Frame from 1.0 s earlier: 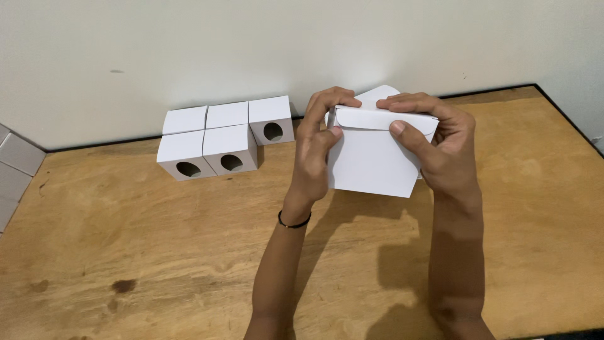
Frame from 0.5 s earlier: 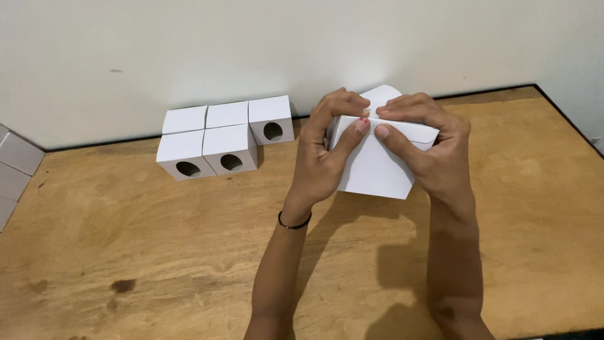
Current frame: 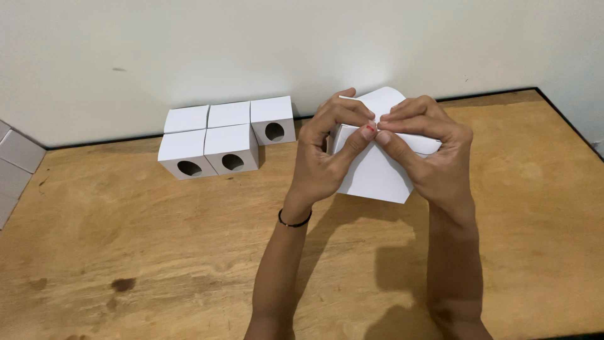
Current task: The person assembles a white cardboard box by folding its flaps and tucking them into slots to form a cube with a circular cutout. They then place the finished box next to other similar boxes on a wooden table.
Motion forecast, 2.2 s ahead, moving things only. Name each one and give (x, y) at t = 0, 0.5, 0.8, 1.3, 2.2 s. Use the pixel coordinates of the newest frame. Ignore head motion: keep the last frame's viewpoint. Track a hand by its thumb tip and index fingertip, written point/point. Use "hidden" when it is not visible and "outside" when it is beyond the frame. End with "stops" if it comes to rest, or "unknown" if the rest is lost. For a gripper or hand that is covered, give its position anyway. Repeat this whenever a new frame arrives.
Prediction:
white cardboard box: (379, 152) (377, 148) (367, 148) (366, 147) (379, 147)
left hand: (374, 127)/(372, 131) (356, 122)/(361, 127) (358, 128)/(351, 132) (368, 136)/(358, 136) (360, 129)/(355, 143)
right hand: (377, 133)/(382, 125) (395, 127)/(399, 133) (397, 128)/(391, 125) (399, 132)/(396, 134) (398, 136)/(396, 139)

